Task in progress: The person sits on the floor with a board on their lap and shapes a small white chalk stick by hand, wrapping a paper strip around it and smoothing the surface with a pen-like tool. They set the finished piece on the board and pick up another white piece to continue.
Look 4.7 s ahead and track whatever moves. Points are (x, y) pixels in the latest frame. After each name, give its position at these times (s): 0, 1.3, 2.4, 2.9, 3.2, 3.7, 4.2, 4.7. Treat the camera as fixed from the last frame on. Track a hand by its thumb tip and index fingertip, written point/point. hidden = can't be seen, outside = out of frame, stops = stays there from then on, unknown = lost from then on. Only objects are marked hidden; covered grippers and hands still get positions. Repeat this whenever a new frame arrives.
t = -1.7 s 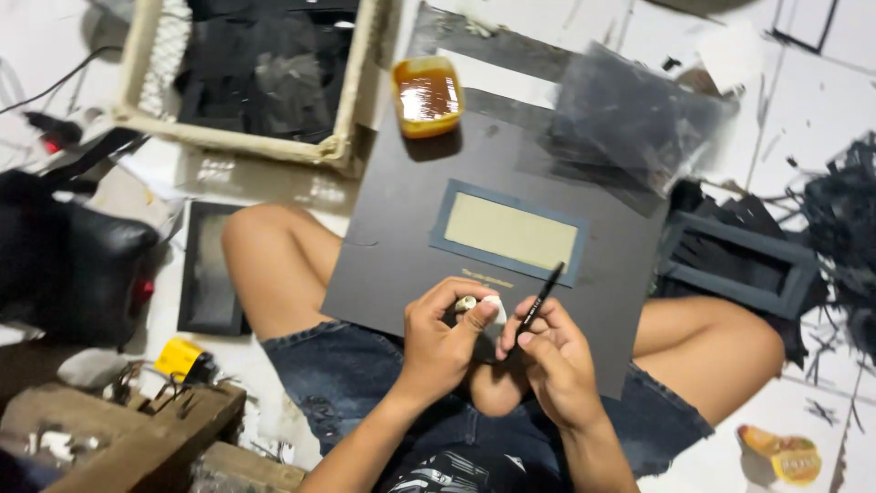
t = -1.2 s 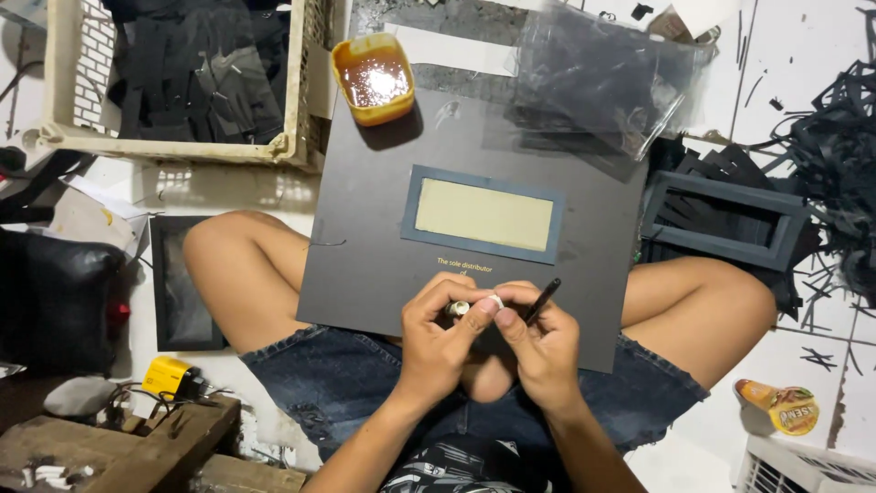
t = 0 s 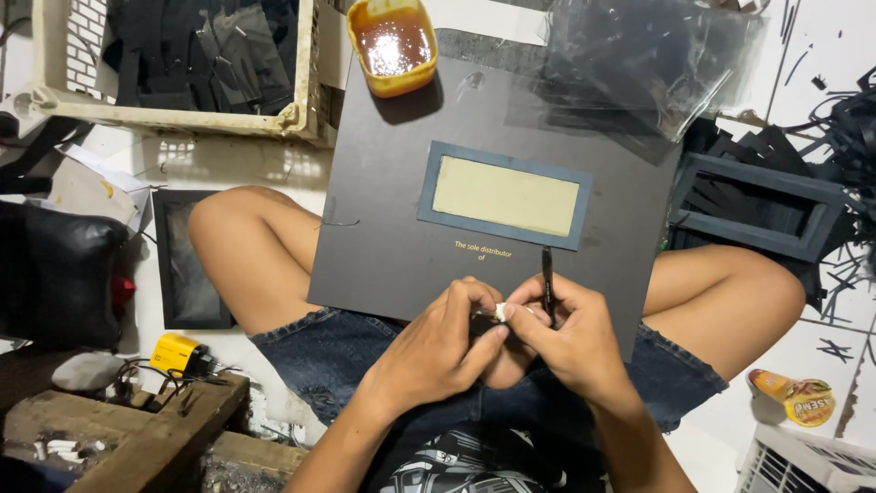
small white chalk piece: (502, 312) (509, 321) (473, 312) (486, 322) (501, 320) (538, 328) (479, 276) (507, 321)
black pen-like tool: (547, 288) (557, 285) (519, 336) (516, 333) (510, 329) (553, 339) (630, 322) (563, 338)
left hand: (496, 333)/(484, 306) (499, 314)/(508, 312) (470, 318)/(461, 299) (483, 324)/(475, 313) (493, 323)/(490, 315) (533, 329)/(529, 319) (474, 290)/(478, 279) (506, 327)/(500, 301)
right hand: (509, 314)/(510, 315) (518, 318)/(514, 312) (525, 353)/(510, 326) (552, 352)/(528, 327) (544, 345)/(531, 312) (600, 357)/(575, 328) (670, 352)/(655, 316) (531, 362)/(533, 293)

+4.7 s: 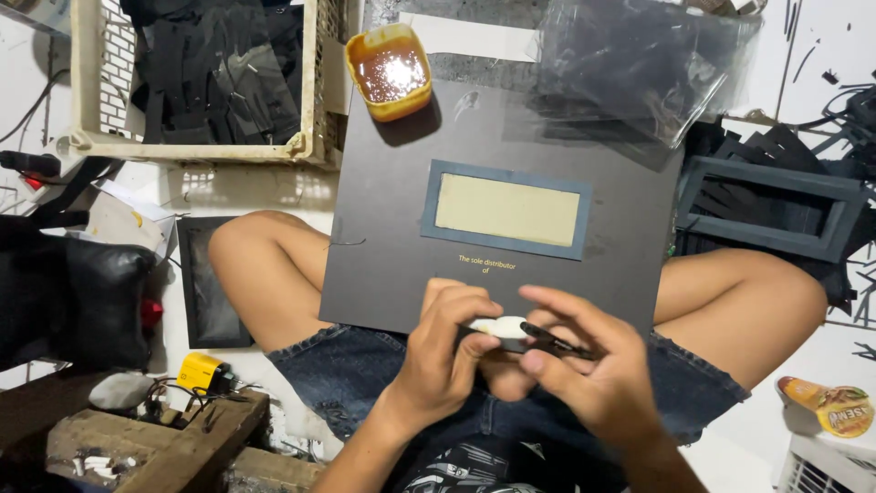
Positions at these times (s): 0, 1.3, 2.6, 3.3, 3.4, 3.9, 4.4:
small white chalk piece: (501, 327) (482, 285) (499, 302) (481, 303) (487, 310) (496, 322) (502, 335)
black pen-like tool: (561, 344) (612, 301) (520, 315) (552, 316) (542, 318) (545, 345) (553, 395)
left hand: (500, 334)/(494, 308) (478, 309)/(490, 298) (488, 322)/(496, 303) (471, 318)/(469, 297) (475, 324)/(474, 303) (481, 329)/(485, 310) (494, 341)/(500, 321)
right hand: (529, 368)/(530, 300) (600, 314)/(605, 290) (539, 324)/(526, 305) (556, 323)/(550, 309) (547, 328)/(542, 311) (524, 350)/(523, 316) (520, 343)/(520, 335)

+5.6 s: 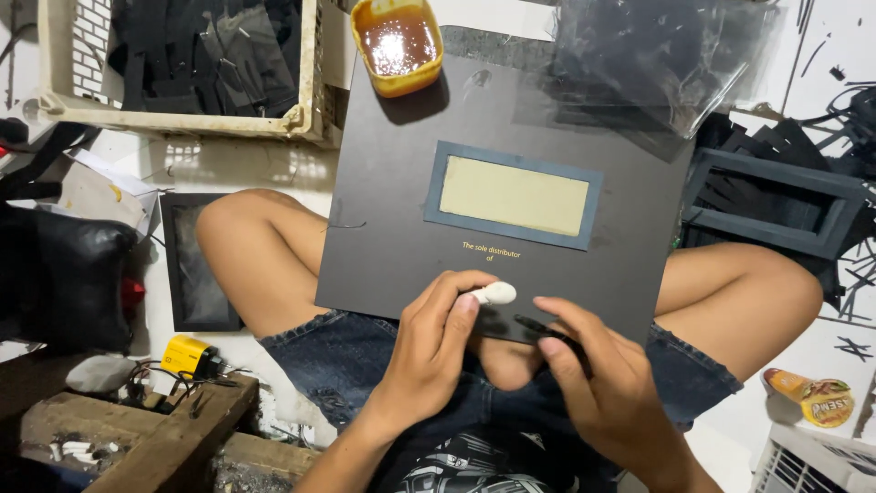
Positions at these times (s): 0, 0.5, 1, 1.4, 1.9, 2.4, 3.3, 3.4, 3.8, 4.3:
small white chalk piece: (495, 293) (499, 289) (504, 304) (503, 311) (501, 303) (502, 299) (481, 274) (480, 274) (488, 284) (485, 287)
black pen-like tool: (558, 338) (531, 320) (527, 321) (527, 318) (531, 319) (528, 316) (536, 315) (531, 311) (515, 300) (498, 296)
left hand: (470, 300)/(494, 285) (488, 307)/(500, 301) (489, 315)/(502, 304) (488, 315)/(494, 301) (480, 317)/(486, 294) (487, 313)/(495, 295) (470, 289)/(481, 268) (470, 291)/(481, 269) (476, 300)/(487, 281) (473, 299)/(484, 281)
right hand: (550, 346)/(539, 313) (546, 330)/(541, 311) (552, 334)/(547, 311) (551, 323)/(543, 303) (550, 329)/(544, 313) (553, 324)/(548, 307) (557, 319)/(555, 310) (551, 317)/(547, 306) (539, 304)/(535, 293) (527, 297)/(519, 279)

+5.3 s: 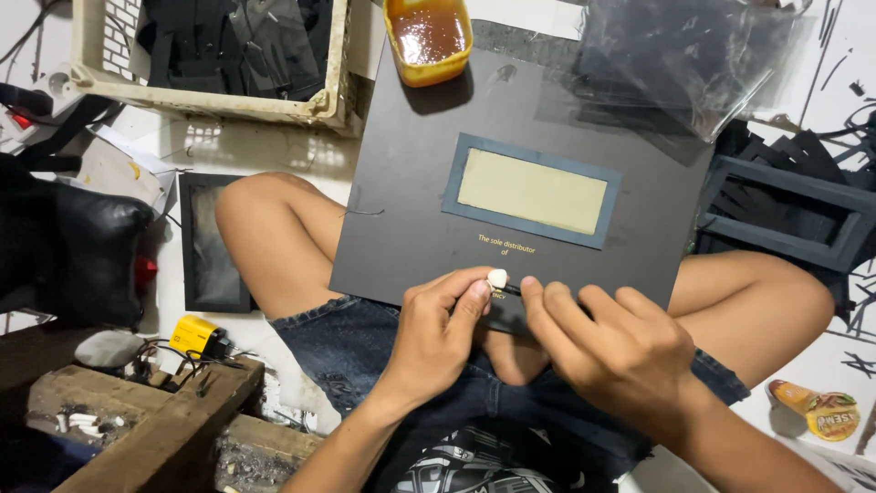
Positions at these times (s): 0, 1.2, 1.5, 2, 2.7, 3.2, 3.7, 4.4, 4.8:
black pen-like tool: (515, 289) (528, 308) (531, 303) (517, 302) (535, 299) (525, 294) (511, 298) (537, 303) (525, 302)
left hand: (483, 290)/(500, 278) (487, 306)/(486, 287) (491, 309)/(489, 288) (493, 304)/(499, 290) (484, 289)/(487, 268) (490, 298)/(494, 281) (481, 300)/(485, 277) (486, 298)/(491, 286) (492, 297)/(496, 286)
right hand: (548, 294)/(537, 274) (554, 313)/(548, 300) (559, 309)/(553, 296) (550, 307)/(540, 291) (558, 306)/(558, 290) (546, 301)/(545, 285) (550, 299)/(533, 284) (561, 310)/(558, 297) (550, 309)/(544, 294)

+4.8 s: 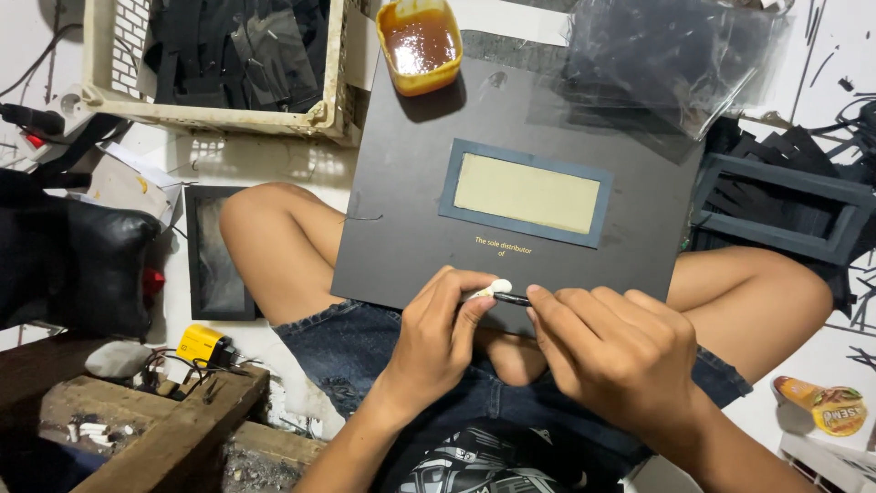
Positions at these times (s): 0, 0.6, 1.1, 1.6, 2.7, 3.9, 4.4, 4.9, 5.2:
small white chalk piece: (495, 288) (493, 286) (500, 292) (480, 283) (492, 288) (488, 289) (485, 302) (483, 297) (477, 280)
left hand: (487, 297)/(491, 286) (486, 296)/(487, 282) (492, 302)/(496, 289) (475, 295)/(477, 266) (482, 305)/(486, 285) (481, 298)/(492, 280) (485, 308)/(497, 288) (479, 306)/(492, 276) (474, 297)/(480, 267)
right hand: (543, 306)/(536, 291) (548, 301)/(543, 290) (543, 307)/(537, 292) (556, 312)/(541, 292) (544, 303)/(540, 290) (557, 304)/(555, 288) (540, 308)/(535, 294) (534, 302)/(524, 289) (554, 305)/(553, 289)

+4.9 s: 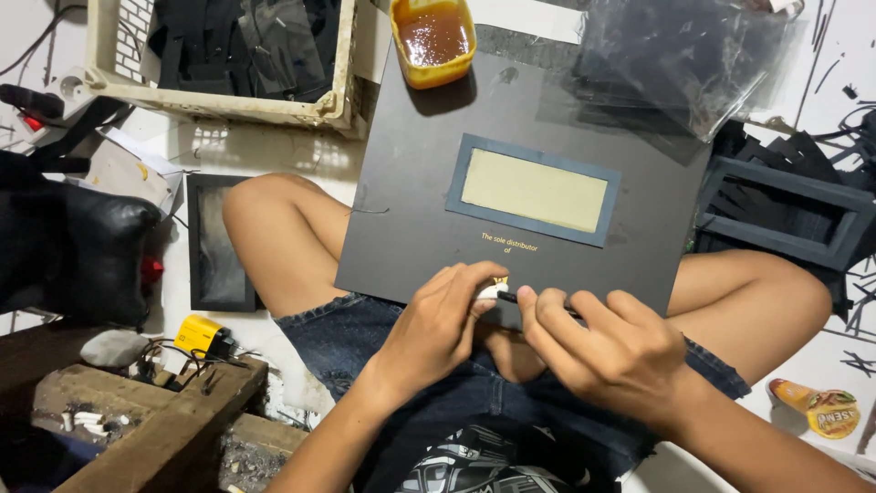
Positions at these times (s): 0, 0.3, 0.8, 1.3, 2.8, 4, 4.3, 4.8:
small white chalk piece: (490, 292) (485, 274) (499, 286) (498, 293) hidden (497, 297) (505, 302) (465, 283)
black pen-like tool: (511, 297) (544, 291) (539, 294) (525, 297) (508, 294) (527, 304) (520, 307) (544, 298)
left hand: (485, 301)/(500, 271) (482, 292)/(488, 261) (491, 297)/(497, 273) (493, 302)/(500, 283) (490, 297)/(495, 287) (499, 301)/(498, 287) (497, 306)/(501, 298) (475, 291)/(468, 269)
right hand: (542, 298)/(532, 285) (562, 301)/(563, 285) (557, 304)/(557, 294) (550, 307)/(546, 292) (535, 289)/(539, 288) (556, 309)/(549, 298) (545, 309)/(544, 298) (563, 307)/(566, 296)

